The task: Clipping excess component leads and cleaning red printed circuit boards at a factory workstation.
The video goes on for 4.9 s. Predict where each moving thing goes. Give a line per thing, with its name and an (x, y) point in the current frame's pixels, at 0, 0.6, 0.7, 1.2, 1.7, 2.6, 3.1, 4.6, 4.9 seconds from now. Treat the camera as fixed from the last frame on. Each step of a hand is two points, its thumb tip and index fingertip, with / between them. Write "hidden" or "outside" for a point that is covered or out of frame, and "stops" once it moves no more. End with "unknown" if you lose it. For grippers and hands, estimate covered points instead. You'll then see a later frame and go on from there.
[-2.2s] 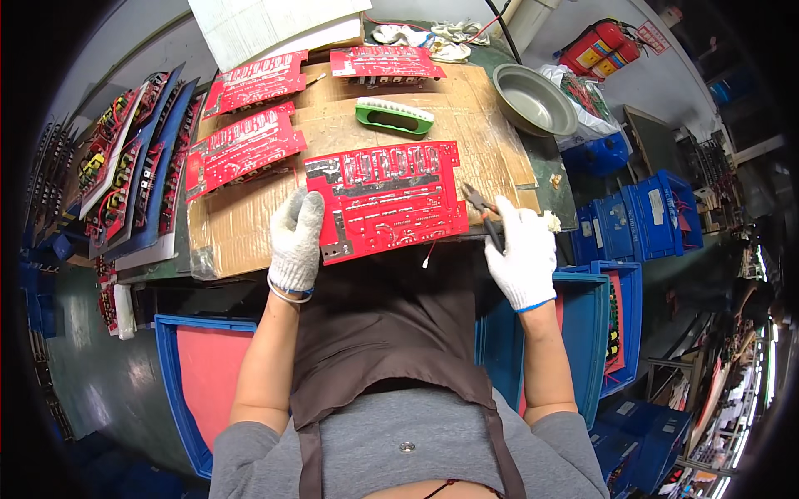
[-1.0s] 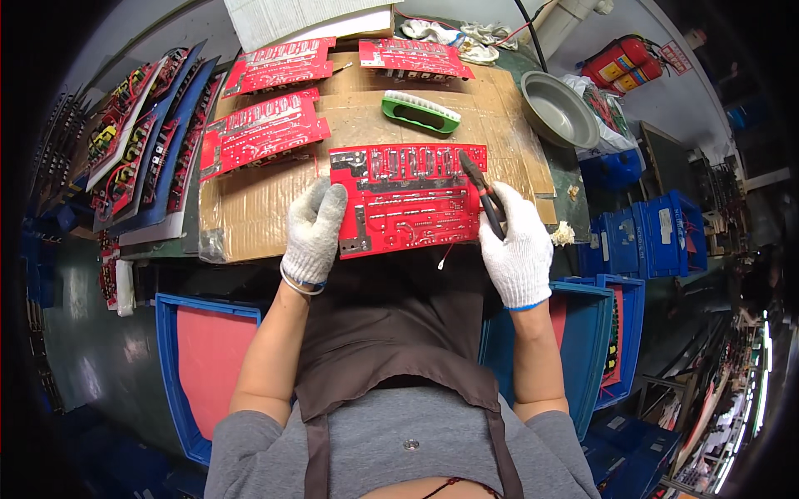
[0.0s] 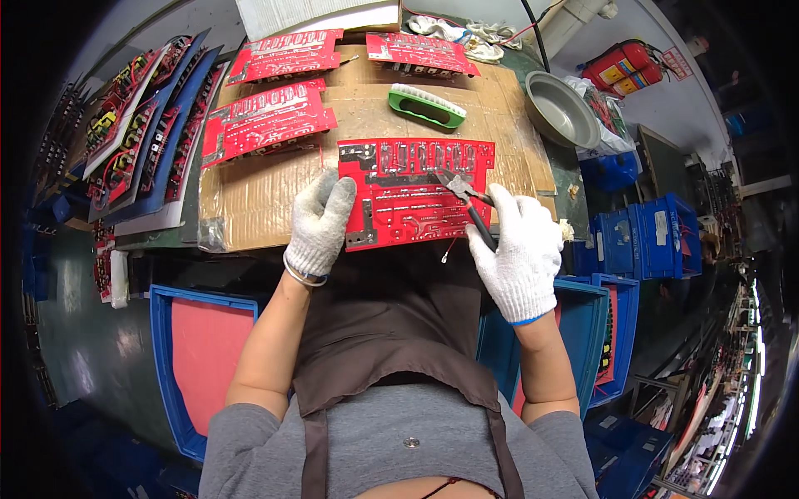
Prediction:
black-handled wire cutters: (471, 200) (461, 196) (466, 197) (455, 201) (457, 193) (532, 210) (500, 200) (496, 217) (505, 218)
left hand: (347, 181)/(355, 181) (350, 185)/(359, 176) (352, 188)/(359, 180) (353, 185)/(360, 177) (354, 182)/(361, 180) (348, 183)/(356, 180) (347, 184)/(352, 169) stops
right hand: (476, 229)/(493, 191) (470, 232)/(482, 188) (468, 228)/(481, 197) (457, 230)/(476, 186) (453, 214)/(467, 186) (514, 224)/(512, 219) (485, 228)/(509, 193) (486, 254)/(511, 212) (493, 248)/(520, 209)

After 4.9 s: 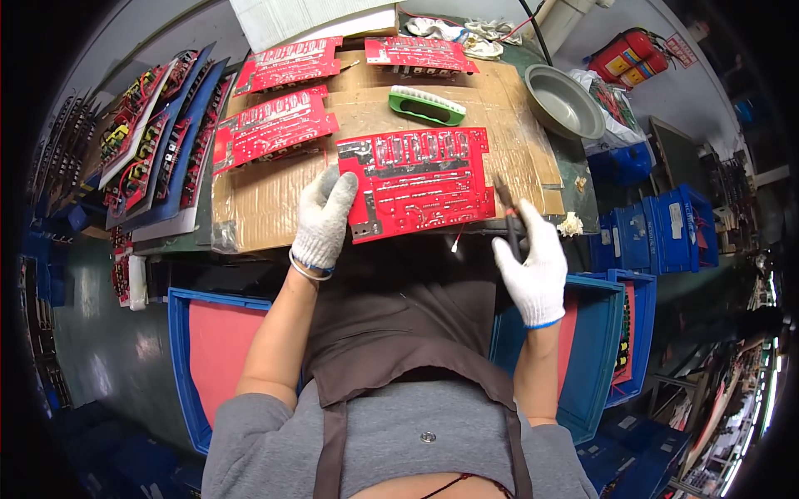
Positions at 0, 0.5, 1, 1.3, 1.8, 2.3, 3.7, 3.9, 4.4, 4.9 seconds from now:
red printed circuit board: (416, 182) (419, 180) (439, 174) (501, 167) (381, 123) (368, 119) (452, 131) stops
black-handled wire cutters: (511, 212) (496, 198) (540, 220) (563, 238) (535, 171) (491, 136) (519, 150) stops
green scrub brush: (427, 106) (427, 106) (427, 106) (427, 106) hidden hidden (564, 107) (546, 112) (433, 138) (472, 122)
left hand: (348, 177)/(357, 166) (351, 174)/(360, 167) (378, 180)/(378, 170) (408, 186)/(440, 167) (286, 133)/(288, 132) (288, 131)/(291, 132) (387, 112)/(393, 124) (388, 133)/(392, 143) (386, 136)/(407, 137) (380, 131)/(414, 129)
right hand: (499, 241)/(524, 201) (493, 225)/(507, 182) (514, 236)/(524, 204) (544, 217)/(531, 191) (522, 200)/(540, 164) (485, 171)/(488, 147) (567, 101)/(566, 86) (546, 109)/(543, 95) (454, 141)/(454, 117) (462, 127)/(460, 109)

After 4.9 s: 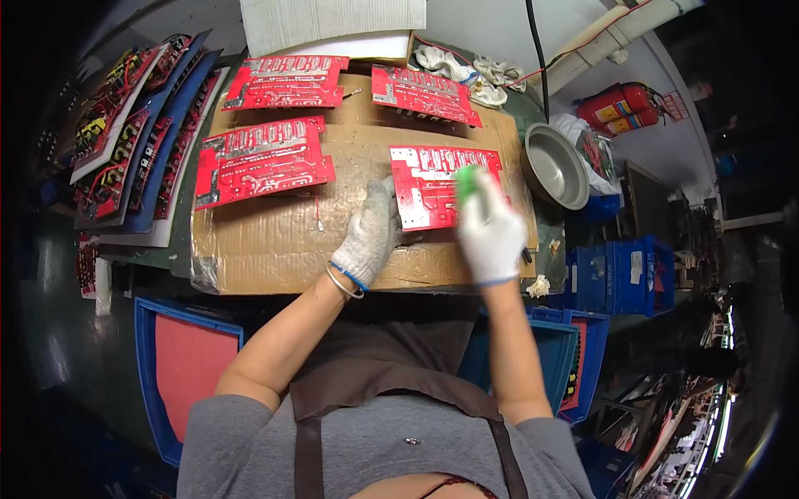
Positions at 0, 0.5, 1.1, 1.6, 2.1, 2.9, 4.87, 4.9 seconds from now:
green scrub brush: (469, 188) (478, 172) (395, 177) (500, 171) (425, 192) (415, 191) (560, 166) (553, 168)
left hand: (374, 179)/(407, 176) (371, 171)/(411, 171) (360, 173)/(404, 168) (368, 177)/(401, 178) (384, 195)/(390, 197) (383, 189)/(391, 200) (400, 197)/(401, 205) (399, 197)/(399, 205)
right hand: (459, 192)/(460, 171) (460, 177)/(463, 159) (414, 172)/(411, 146) (477, 166)/(481, 154) (440, 195)/(442, 178) (418, 194)/(419, 172) (562, 153)/(563, 148) (556, 154)/(557, 148)

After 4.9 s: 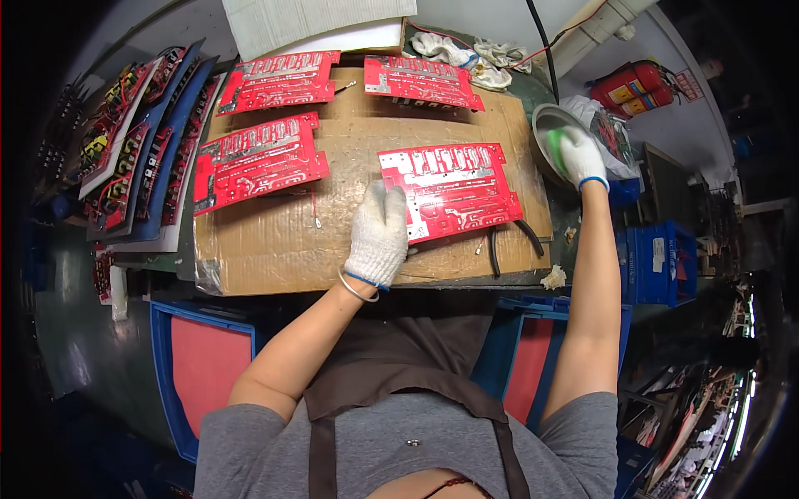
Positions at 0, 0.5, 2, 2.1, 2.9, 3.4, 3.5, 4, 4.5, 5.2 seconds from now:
red printed circuit board: (449, 190) (440, 190) (439, 201) (442, 201) (443, 198) (442, 202) (436, 197) (436, 199) (434, 198) (422, 198)
green scrub brush: (558, 148) (440, 204) (514, 233) (417, 247) (461, 185) (517, 171) (462, 178) (474, 187) (502, 198) (487, 172)
left hand: (393, 189)/(396, 198) (383, 184)/(392, 196) (382, 200)/(390, 193) (382, 199)/(389, 193) (389, 200)/(398, 191) (387, 236)/(389, 203) (385, 234)/(387, 200) (385, 231)/(387, 194) (382, 231)/(384, 196) (378, 228)/(381, 197)
right hand: (561, 134)/(562, 128) (460, 199)/(466, 173) (493, 244)/(505, 215) (431, 265)/(431, 232) (456, 204)/(453, 174) (500, 170)/(504, 147) (464, 194)/(469, 165) (473, 205)/(476, 178) (483, 204)/(493, 181) (475, 184)/(480, 164)

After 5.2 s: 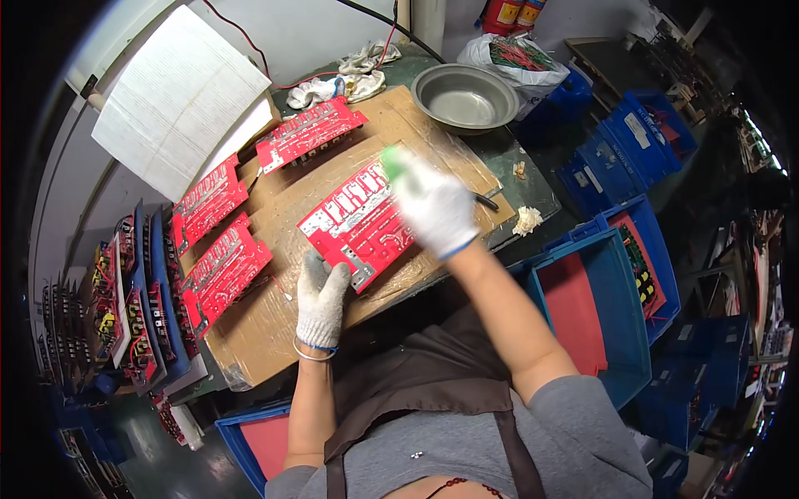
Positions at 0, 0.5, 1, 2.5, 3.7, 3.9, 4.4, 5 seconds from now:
red printed circuit board: (363, 222) (372, 216) (378, 207) (344, 238) stops
black-handled wire cutters: (482, 200) (482, 200) (482, 200) (358, 284) (348, 285) (346, 285) (341, 290) (435, 211)
green scrub brush: (398, 167) (446, 209) (359, 283) (467, 168) stops
left hand: (340, 268)/(331, 241) (337, 261)/(334, 238) (323, 243)/(334, 230) (315, 282)/(307, 260) stops
right hand: (397, 184)/(392, 163) (435, 229)/(432, 201) (381, 289)/(363, 263) (390, 306)/(377, 271) (383, 301)/(371, 267) (383, 303)/(371, 269) (386, 299)/(376, 265) (461, 220)/(469, 194)

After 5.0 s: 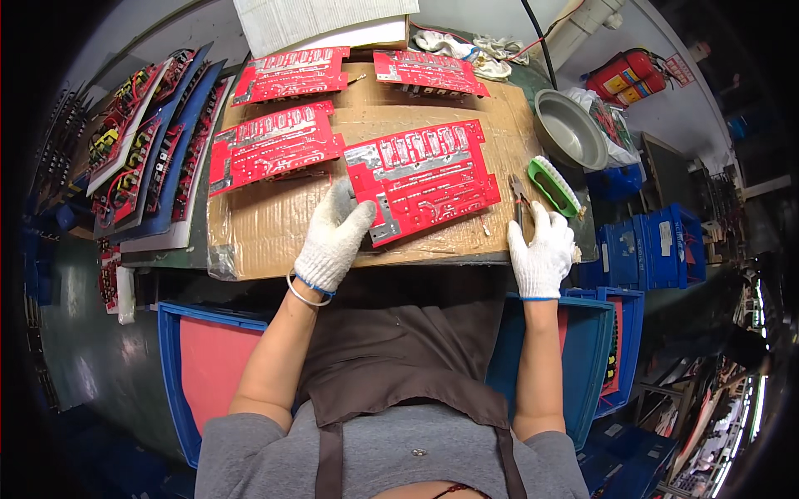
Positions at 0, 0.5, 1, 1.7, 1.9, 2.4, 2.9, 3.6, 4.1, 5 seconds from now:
black-handled wire cutters: (521, 203) (467, 207) (469, 211) (491, 206) (523, 202) (505, 200) (505, 200) (505, 200) (505, 200) hidden
green scrub brush: (553, 186) (553, 186) (553, 186) (553, 186) (553, 186) (550, 170) (519, 156) (502, 155) (484, 154) (419, 167)
right hand: (518, 226)/(536, 207) (467, 242)/(476, 211) (466, 243)/(475, 213) (491, 234)/(502, 209) (516, 223)/(531, 207) (541, 187)/(550, 177) (497, 154)/(505, 155) (484, 161)/(490, 154) (465, 173)/(476, 167) (423, 180)/(434, 167)

